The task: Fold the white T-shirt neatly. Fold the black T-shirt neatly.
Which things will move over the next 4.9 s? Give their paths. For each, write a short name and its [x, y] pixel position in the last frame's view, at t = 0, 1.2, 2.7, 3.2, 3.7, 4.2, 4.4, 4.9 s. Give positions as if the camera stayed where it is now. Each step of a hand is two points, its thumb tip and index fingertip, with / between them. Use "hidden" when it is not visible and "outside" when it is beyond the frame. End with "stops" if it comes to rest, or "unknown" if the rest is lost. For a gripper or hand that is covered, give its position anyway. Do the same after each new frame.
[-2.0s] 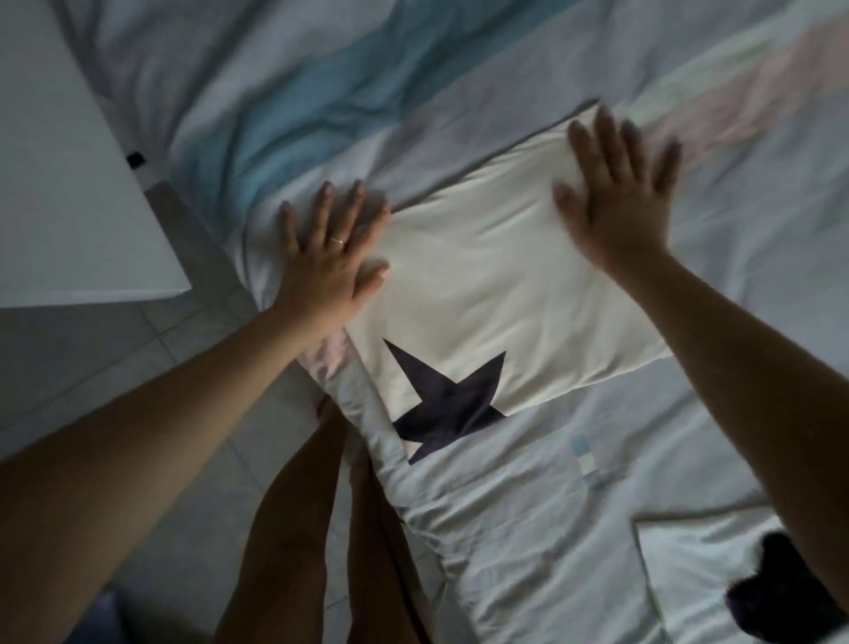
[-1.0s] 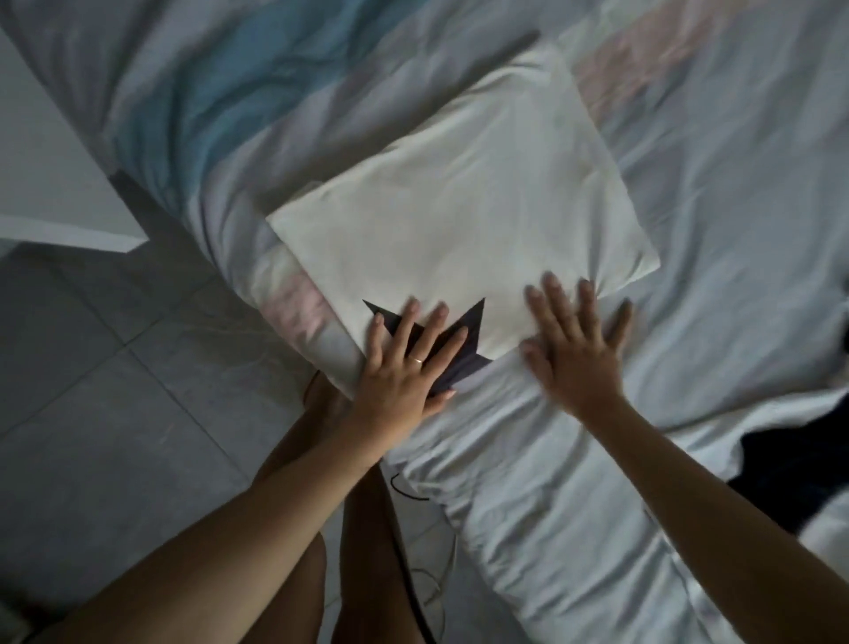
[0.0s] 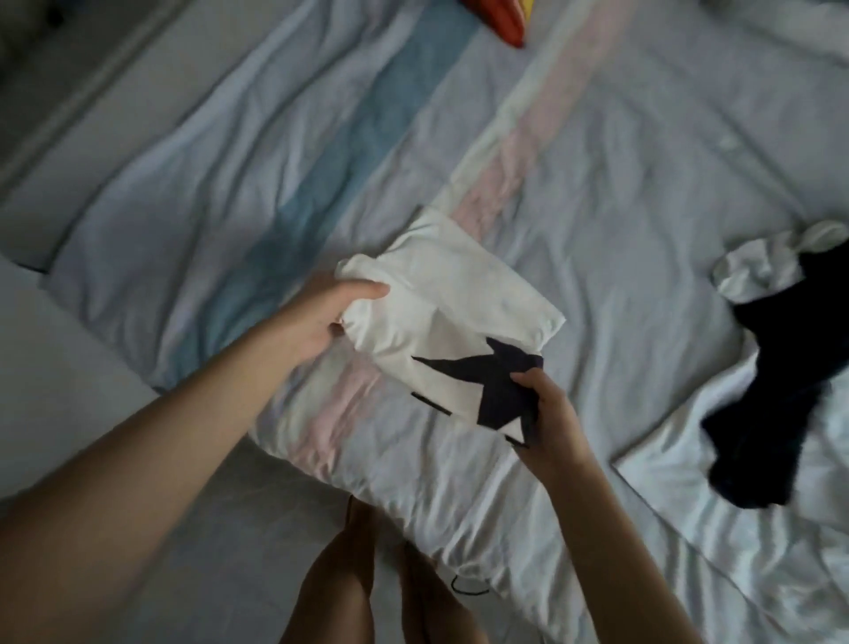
white T-shirt with dark star: [451, 325] [388, 163] [398, 211] stops
black T-shirt: [783, 378] hidden outside hidden hidden hidden hidden hidden
left hand: [393, 291]/[385, 277] [302, 216]/[277, 173] [633, 470]/[671, 384] outside unknown
right hand: [511, 373]/[487, 351] [395, 297]/[413, 251] [694, 506]/[702, 490] unknown

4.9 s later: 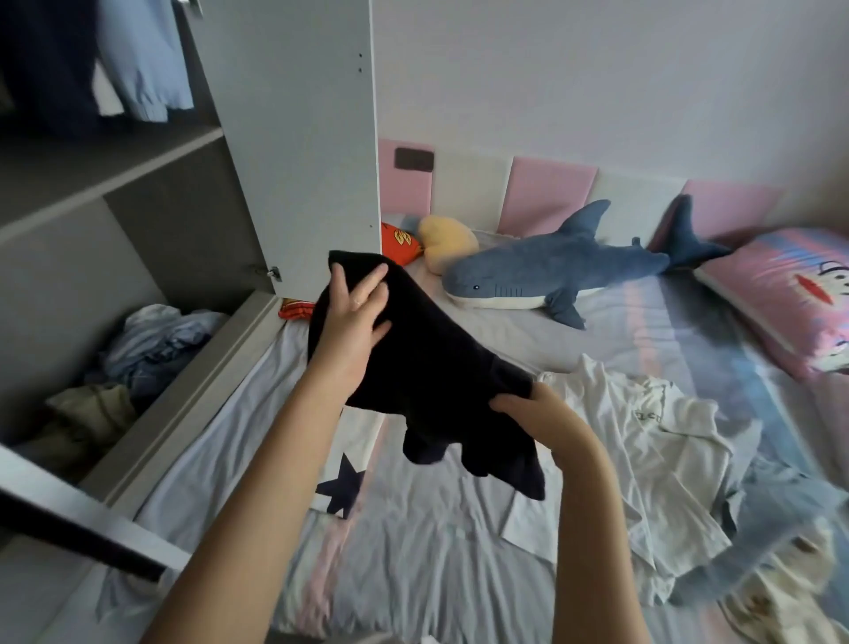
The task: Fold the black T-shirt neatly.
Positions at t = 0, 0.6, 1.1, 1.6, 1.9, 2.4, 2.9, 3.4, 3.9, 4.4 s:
black T-shirt: [431, 372] [446, 449] [407, 374] [424, 404] [444, 454] [406, 435] [442, 407] [436, 411] [450, 407] [498, 400]
left hand: [387, 286]/[348, 261] [396, 346]/[410, 353] [323, 296]/[364, 283] [361, 328]/[337, 284] [468, 388]/[457, 350] [409, 339]/[406, 328] [335, 324]/[352, 317] [347, 342]/[371, 327] [376, 363]/[365, 352] [362, 334]/[359, 332]
right hand: [491, 400]/[489, 397] [424, 441]/[425, 340] [469, 368]/[460, 351] [490, 335]/[472, 333] [446, 351]/[414, 334] [433, 386]/[420, 355] [546, 349]/[533, 349] [549, 357]/[565, 360] [622, 350]/[618, 347] [658, 328]/[646, 329]

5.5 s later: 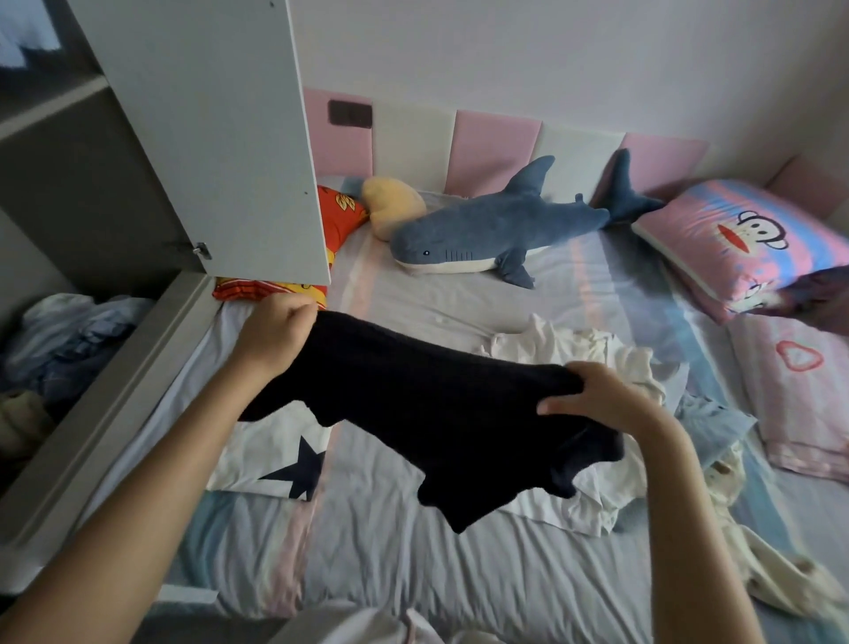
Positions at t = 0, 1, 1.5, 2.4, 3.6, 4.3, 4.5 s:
black T-shirt: [451, 412] [407, 387] [400, 471] [404, 454] [403, 457] [404, 453] [404, 449]
left hand: [318, 308]/[300, 332] [318, 426]/[335, 420] [340, 507]/[350, 510] [366, 384]/[370, 376] [400, 385]/[399, 380] [402, 380]/[399, 377] [406, 391]/[408, 382]
right hand: [538, 410]/[556, 398] [489, 437]/[474, 436] [471, 518]/[466, 518] [457, 394]/[457, 381] [435, 389]/[441, 385] [465, 387]/[473, 383] [439, 398]/[446, 383]

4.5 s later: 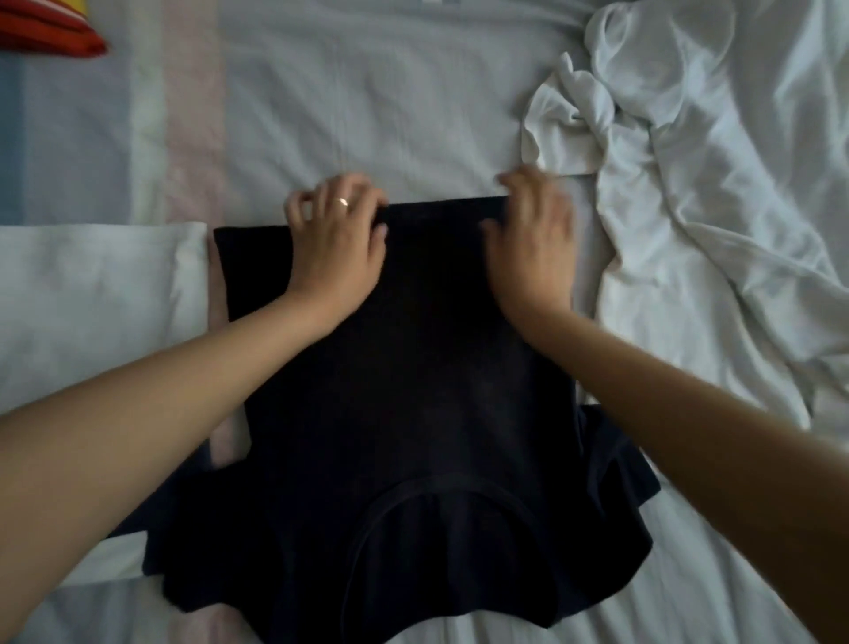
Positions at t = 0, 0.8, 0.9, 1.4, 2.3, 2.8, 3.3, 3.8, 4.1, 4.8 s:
black T-shirt: [411, 412] [414, 408] [414, 408] [410, 401] [398, 401] [399, 389] [413, 417] [409, 418] [410, 413] [408, 408]
left hand: [382, 234]/[382, 207] [315, 256]/[310, 198] [259, 248]/[224, 202] [233, 225]/[213, 214] [355, 425]/[334, 354] [427, 517]/[447, 440] [549, 564]/[561, 526] [547, 498]/[518, 461] [518, 530]/[514, 533] [471, 488]/[464, 499]
right hand: [476, 235]/[491, 187] [404, 272]/[415, 217] [403, 274]/[412, 219] [407, 273]/[415, 218] [419, 387]/[419, 327] [596, 444]/[606, 432] [678, 465]/[696, 453] [581, 429]/[538, 379] [544, 421]/[535, 401] [532, 399]/[529, 375]

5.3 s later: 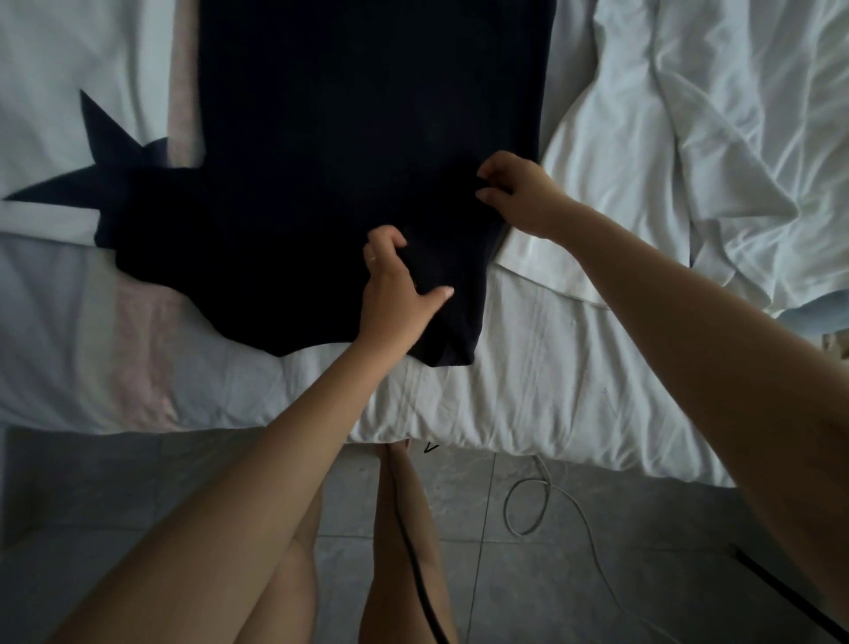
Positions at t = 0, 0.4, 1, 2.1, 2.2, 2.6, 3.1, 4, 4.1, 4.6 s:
black T-shirt: [365, 166] [363, 169] [365, 169] [381, 167] [383, 168] [371, 165] [378, 167] [383, 177] stops
left hand: [451, 285]/[405, 245] [439, 307]/[431, 273] [478, 330]/[407, 229] [175, 235]/[121, 218] [178, 244]/[130, 227] [177, 223]/[167, 212] [236, 222]/[265, 203] [271, 188]/[270, 177] [277, 190]/[273, 177] [302, 173]/[293, 164]
right hand: [481, 192]/[480, 178] [483, 187]/[485, 172] [447, 235]/[458, 165] [328, 256]/[311, 207] [294, 243]/[274, 198] [238, 238]/[235, 206] [305, 257]/[328, 226] [316, 267]/[332, 262] [305, 256]/[328, 259] [339, 242]/[351, 250]

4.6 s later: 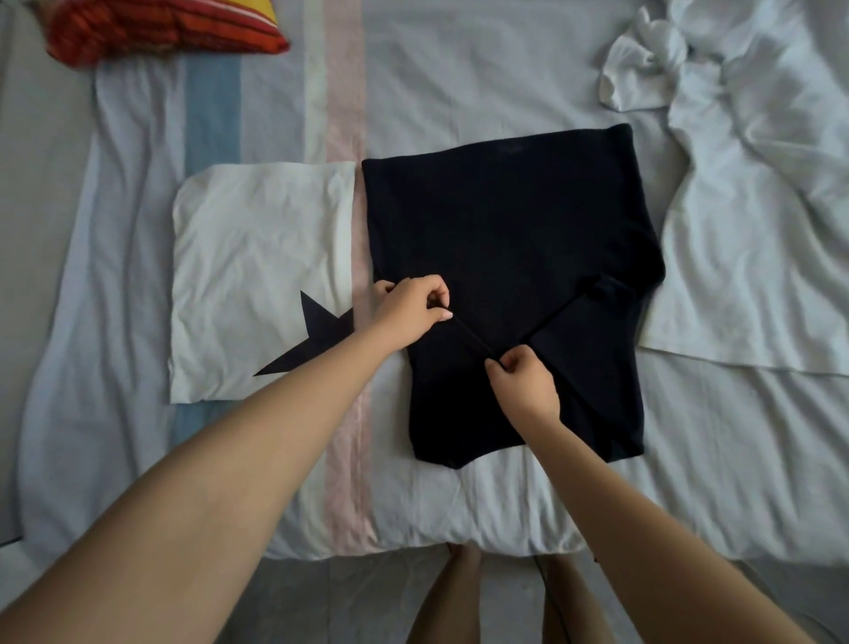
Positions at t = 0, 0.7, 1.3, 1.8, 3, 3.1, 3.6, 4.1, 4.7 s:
black T-shirt: [515, 292] [508, 284] [508, 284] [510, 297] [517, 350] [518, 351] [514, 350] stops
left hand: [453, 310]/[446, 305] [472, 416]/[466, 321] [426, 443]/[451, 402] [432, 430]/[458, 435] [417, 303]/[397, 284] [417, 309]/[378, 286] [403, 287]/[401, 292] [402, 362]/[370, 362] [415, 421]/[406, 417]
right hand: [492, 358]/[501, 362] [468, 422]/[471, 358] [624, 456]/[608, 396] [640, 420]/[604, 422] [619, 272]/[631, 267] [615, 271]/[643, 263] [611, 252]/[626, 256] [640, 319]/[647, 349] [673, 373]/[679, 390]

